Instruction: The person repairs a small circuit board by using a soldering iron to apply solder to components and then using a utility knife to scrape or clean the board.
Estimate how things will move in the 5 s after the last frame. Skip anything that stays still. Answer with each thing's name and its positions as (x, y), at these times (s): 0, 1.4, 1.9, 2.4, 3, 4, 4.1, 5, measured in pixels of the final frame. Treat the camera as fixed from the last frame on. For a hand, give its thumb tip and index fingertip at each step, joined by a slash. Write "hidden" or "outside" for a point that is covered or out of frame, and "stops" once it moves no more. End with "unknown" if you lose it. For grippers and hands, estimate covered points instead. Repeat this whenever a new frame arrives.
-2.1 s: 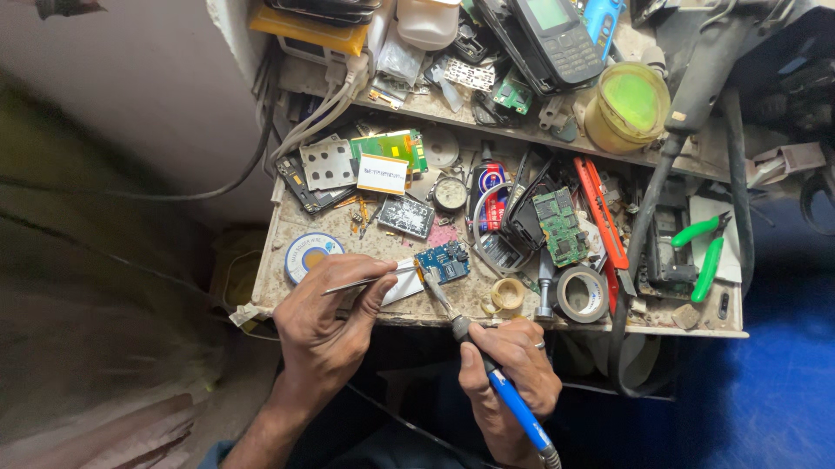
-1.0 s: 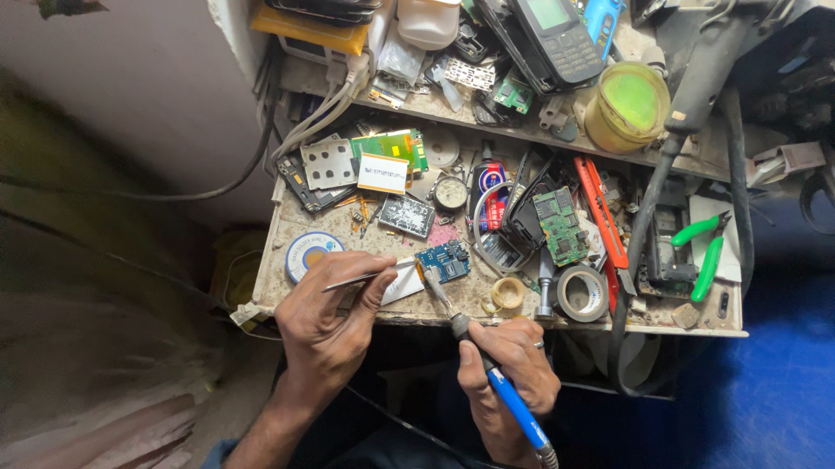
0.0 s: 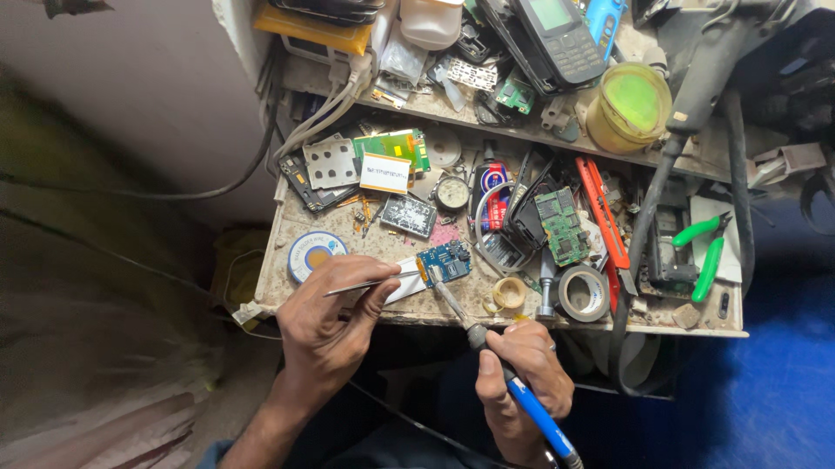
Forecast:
right hand: (483, 352)/(492, 337) (467, 346)/(478, 331) (467, 345)/(476, 329) (469, 346)/(481, 330) (469, 346)/(481, 331) (471, 350)/(483, 334) (478, 350)/(491, 333) (476, 350)/(489, 341)

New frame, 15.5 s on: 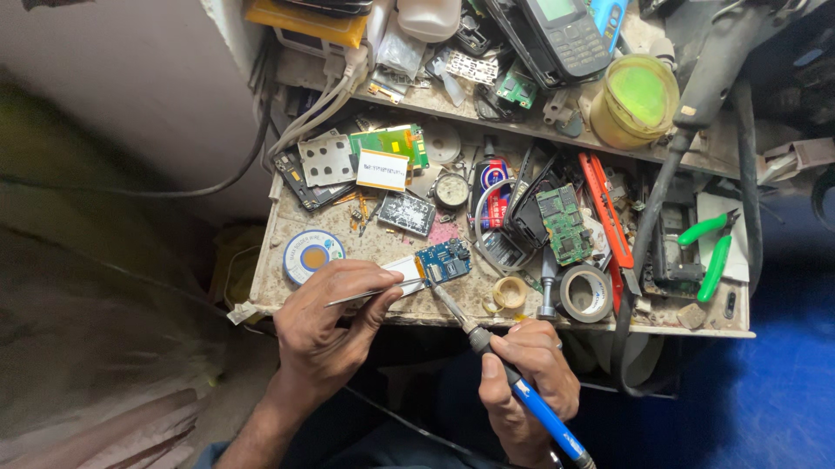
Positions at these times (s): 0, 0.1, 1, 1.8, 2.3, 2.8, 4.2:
metal tweezers: (374, 293) (375, 292) (364, 289) (295, 206) (282, 202) hidden (273, 282)
blue-handled soldering iron: (519, 384) (520, 383) (532, 381) (541, 373) (549, 366) (530, 363) (445, 296)
round blue and white solder spool: (313, 258) (313, 258) (313, 258) (313, 258) (313, 258) (320, 244) (297, 289)
left hand: (401, 294)/(388, 277) (401, 294)/(388, 277) (390, 290)/(379, 275) (309, 212)/(312, 192) (276, 230)/(269, 196) (339, 278)/(300, 222) (290, 330)/(298, 254)
right hand: (485, 354)/(497, 343) (484, 355)/(496, 343) (502, 353)/(514, 339) (513, 343)/(518, 327) (520, 338)/(522, 318) (499, 352)/(510, 311) (405, 283)/(409, 261)

